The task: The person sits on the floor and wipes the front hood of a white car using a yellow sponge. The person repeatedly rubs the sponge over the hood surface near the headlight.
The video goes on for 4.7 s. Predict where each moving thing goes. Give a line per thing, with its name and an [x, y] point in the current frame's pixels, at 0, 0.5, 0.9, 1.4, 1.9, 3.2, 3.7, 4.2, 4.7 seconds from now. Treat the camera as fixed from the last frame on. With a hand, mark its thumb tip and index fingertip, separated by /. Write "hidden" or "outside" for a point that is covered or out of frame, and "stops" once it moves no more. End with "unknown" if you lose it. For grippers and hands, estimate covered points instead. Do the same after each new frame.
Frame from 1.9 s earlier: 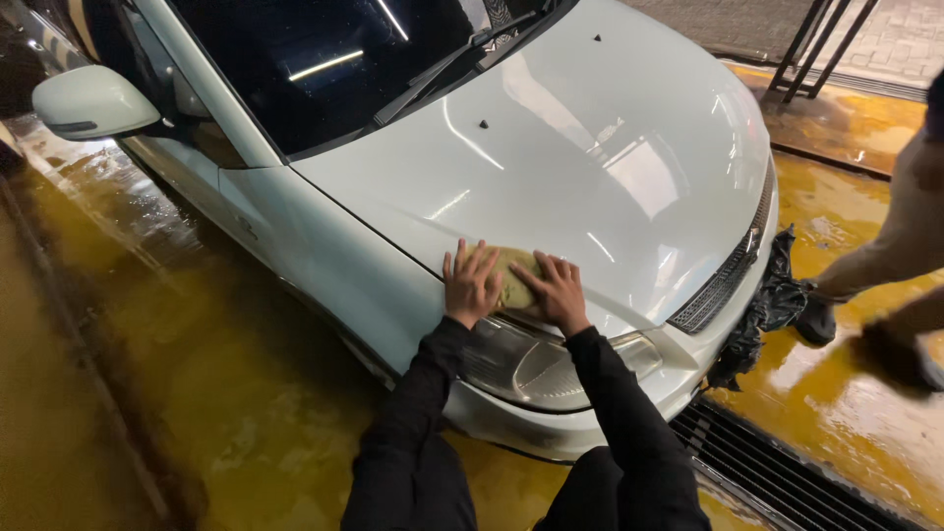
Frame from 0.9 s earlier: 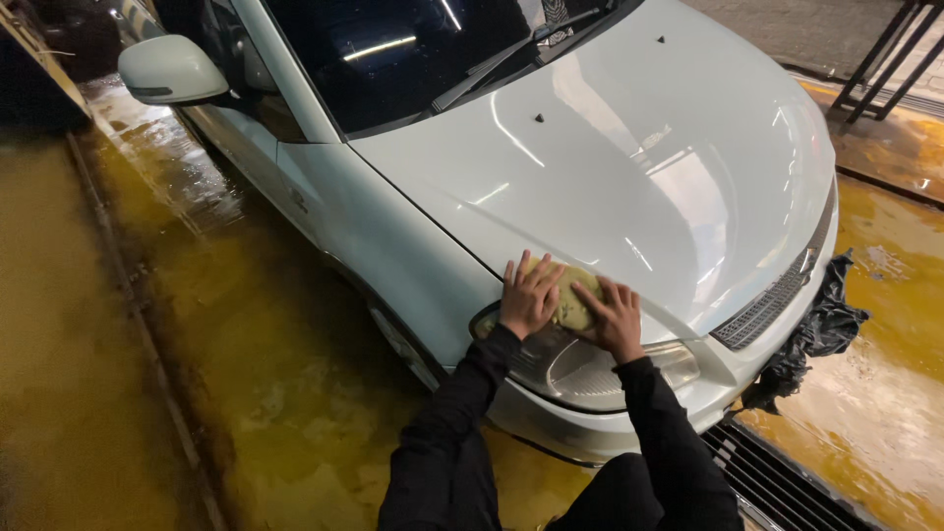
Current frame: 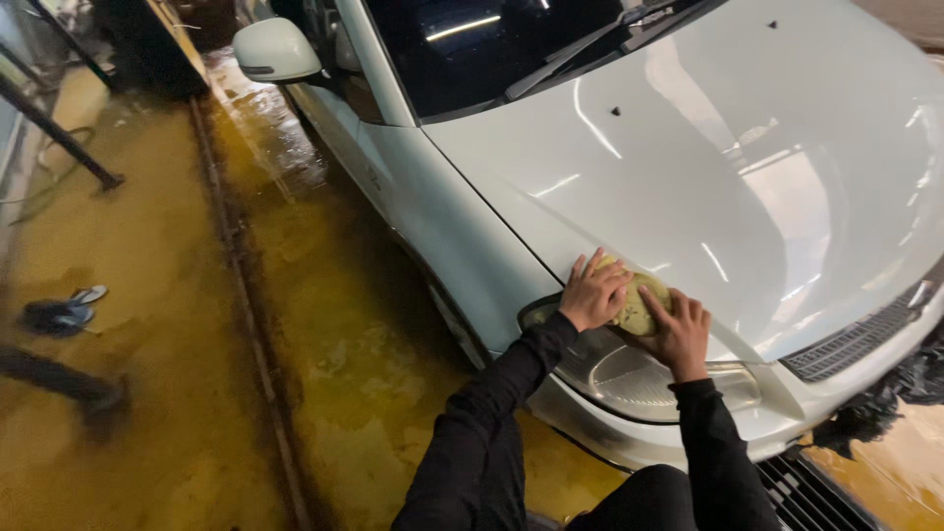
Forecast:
left hand: [638, 286]/[648, 270] [639, 282]/[646, 262] [644, 287]/[653, 263] [641, 294]/[654, 271] [645, 294]/[657, 273] [646, 288]/[660, 265] [643, 288]/[657, 266] [642, 290]/[657, 269] [641, 311]/[656, 281]
right hand: [628, 341]/[636, 283] [637, 331]/[636, 274] [627, 328]/[642, 277] [632, 347]/[641, 291] [627, 351]/[641, 286] [630, 340]/[650, 283] [633, 343]/[649, 283] [630, 346]/[649, 285] [632, 366]/[642, 306]

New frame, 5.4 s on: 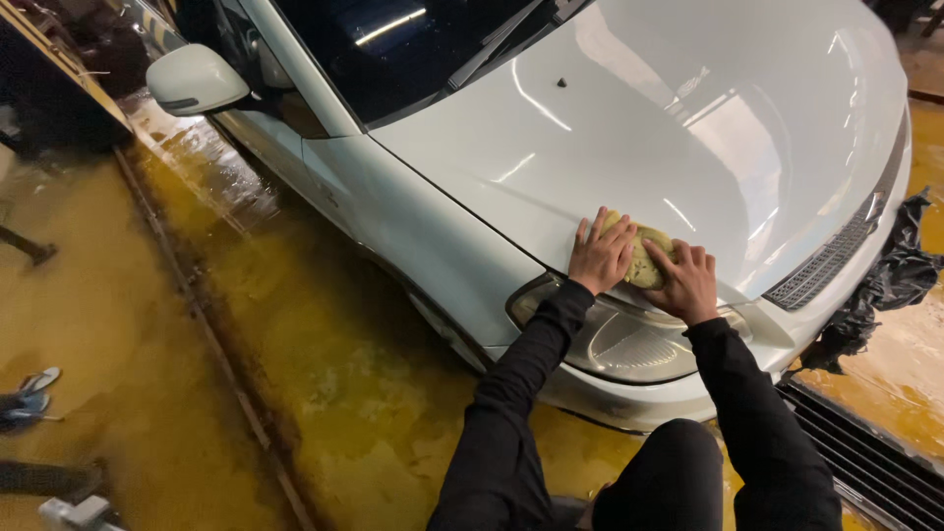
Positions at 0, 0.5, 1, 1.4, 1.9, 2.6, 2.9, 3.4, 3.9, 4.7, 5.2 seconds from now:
yellow sponge: [639, 254] [642, 254] [646, 259] [645, 260] [646, 243] [641, 280] [652, 226] [656, 270] [659, 261] [658, 291] [654, 269]
left hand: [644, 241]/[650, 216] [651, 241]/[658, 213] [653, 247]/[662, 220] [653, 247]/[662, 220] [653, 232]/[658, 204] [648, 280]/[652, 245] [657, 213]/[660, 183] [666, 260]/[672, 233] [666, 252]/[671, 225] [658, 287]/[658, 259] [655, 262]/[655, 235]
right hand: [633, 295]/[640, 237] [632, 293]/[641, 231] [638, 305]/[646, 243] [641, 303]/[646, 242] [644, 276]/[646, 218] [642, 323]/[642, 260] [643, 260]/[649, 199] [654, 311]/[659, 250] [651, 293]/[661, 240] [641, 321]/[652, 268] [635, 301]/[650, 244]

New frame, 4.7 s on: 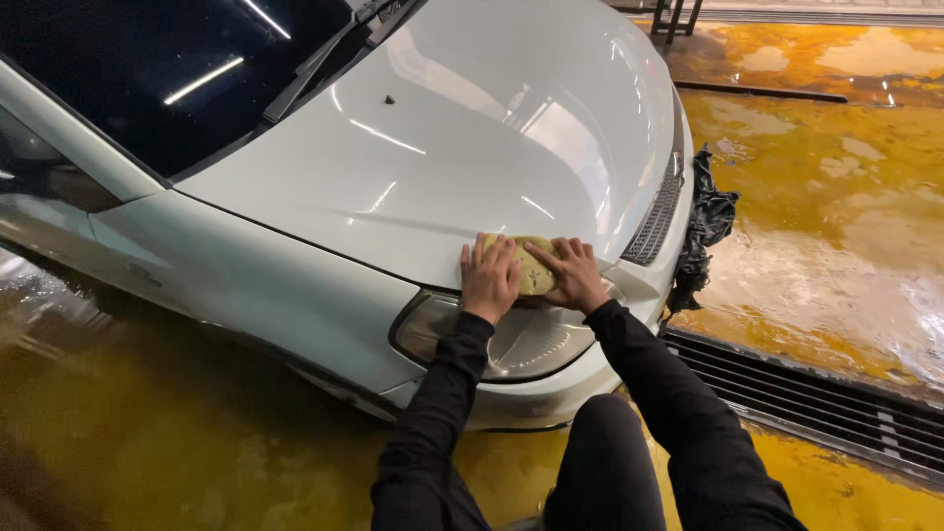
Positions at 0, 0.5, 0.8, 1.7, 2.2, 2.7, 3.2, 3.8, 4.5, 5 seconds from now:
yellow sponge: [528, 265] [518, 244] [526, 280] [502, 256] [484, 234] [481, 219] [517, 285] [510, 216] [537, 282] [530, 232]
left hand: [526, 261]/[519, 234] [516, 236]/[509, 210] [525, 275]/[517, 247] [495, 248]/[492, 225] [477, 227]/[473, 203] [478, 210]/[474, 192] [525, 291]/[502, 257] [514, 206]/[498, 185] [543, 283]/[532, 253] [536, 220]/[536, 193]
right hand: [521, 302]/[516, 244] [510, 282]/[506, 219] [518, 315]/[513, 256] [499, 298]/[485, 232] [483, 272]/[473, 217] [476, 249]/[471, 197] [510, 326]/[505, 266] [500, 243]/[496, 187] [529, 320]/[531, 258] [522, 264]/[520, 202]

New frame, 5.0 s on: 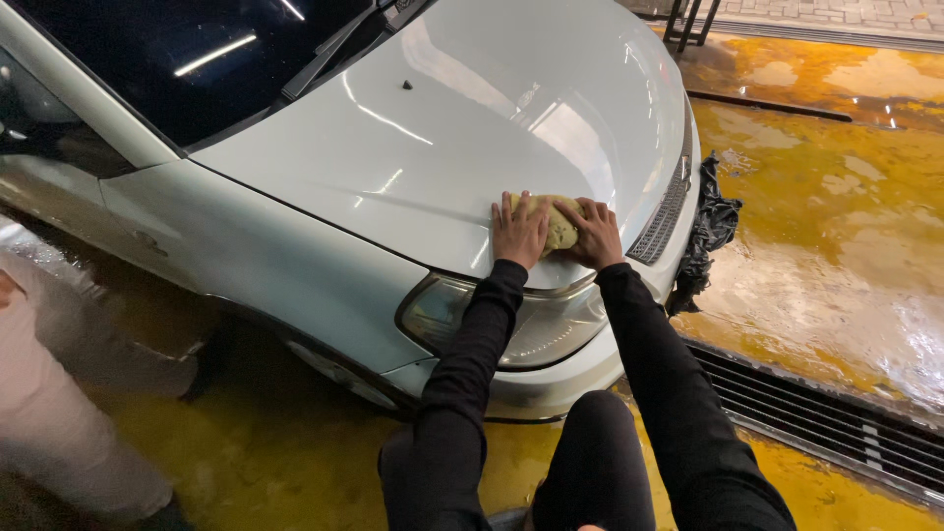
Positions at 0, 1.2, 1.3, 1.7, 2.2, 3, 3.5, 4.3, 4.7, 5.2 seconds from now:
yellow sponge: [552, 223] [570, 225] [570, 223] [576, 271] [568, 217] [559, 225] [515, 237] [513, 278] [511, 275] [511, 270]
left hand: [558, 211]/[560, 185] [574, 217]/[575, 192] [574, 216]/[574, 192] [585, 276]/[581, 249] [585, 224]/[575, 189] [568, 235]/[557, 213] [519, 246]/[509, 223] [520, 297]/[510, 263] [515, 287]/[506, 257] [513, 284]/[507, 255]
right hand: [541, 254]/[543, 193] [553, 260]/[561, 197] [555, 255]/[563, 196] [562, 309]/[571, 248] [559, 247]/[561, 193] [557, 260]/[561, 205] [515, 274]/[516, 215] [523, 321]/[516, 258] [513, 311]/[515, 254] [525, 312]/[518, 249]

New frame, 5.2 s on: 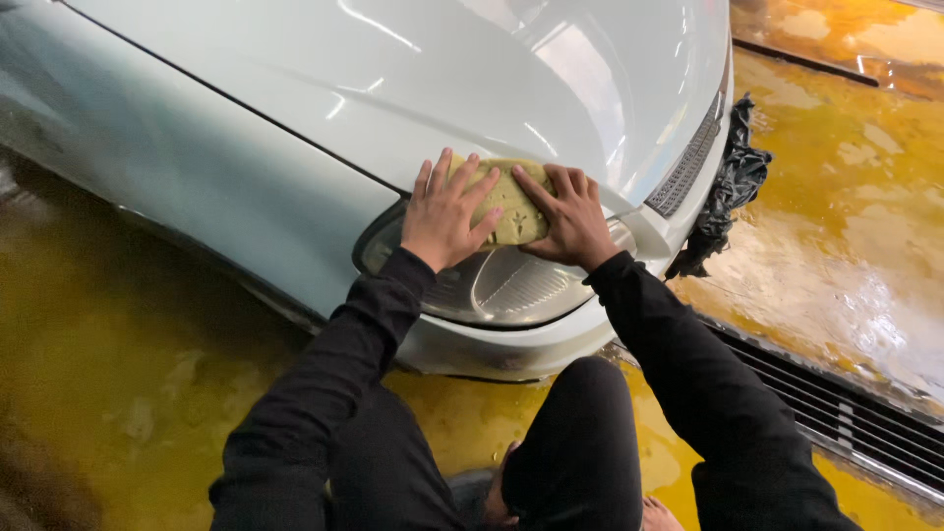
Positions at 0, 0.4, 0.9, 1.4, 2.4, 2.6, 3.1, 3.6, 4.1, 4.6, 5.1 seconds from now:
yellow sponge: [501, 202] [494, 169] [501, 203] [493, 183] [493, 183] [492, 180] [494, 184] [494, 183] [496, 188] [495, 188] [489, 168]
left hand: [503, 221]/[498, 181] [493, 169]/[489, 144] [495, 220]/[493, 181] [487, 190]/[489, 160] [487, 187]/[490, 155] [484, 180]/[489, 152] [485, 188]/[489, 157] [487, 188]/[490, 158] [522, 232]/[511, 177] [507, 219]/[505, 178] [495, 186]/[497, 151]
right hand: [513, 260]/[514, 173] [494, 224]/[499, 137] [511, 255]/[511, 174] [495, 236]/[500, 152] [497, 239]/[497, 150] [494, 235]/[496, 146] [494, 238]/[496, 150] [494, 240]/[498, 148] [506, 254]/[506, 169] [504, 251]/[498, 171] [497, 223]/[496, 147]

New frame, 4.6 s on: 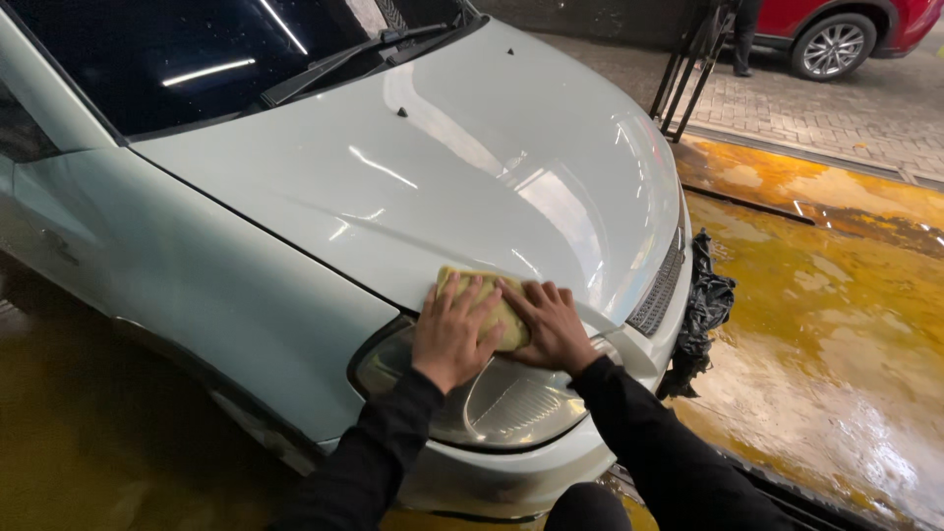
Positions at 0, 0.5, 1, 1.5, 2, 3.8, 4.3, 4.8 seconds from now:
yellow sponge: [494, 307] [488, 290] [493, 289] [490, 290] [488, 290] hidden [489, 310] [486, 285]
left hand: [505, 334]/[503, 299] [494, 305]/[495, 276] [494, 301]/[497, 275] [489, 308]/[492, 278] [486, 311]/[489, 282] unknown
right hand: [502, 365]/[497, 293] [495, 338]/[494, 272] [503, 334]/[498, 266] [502, 339]/[493, 278] [513, 342]/[496, 280] unknown

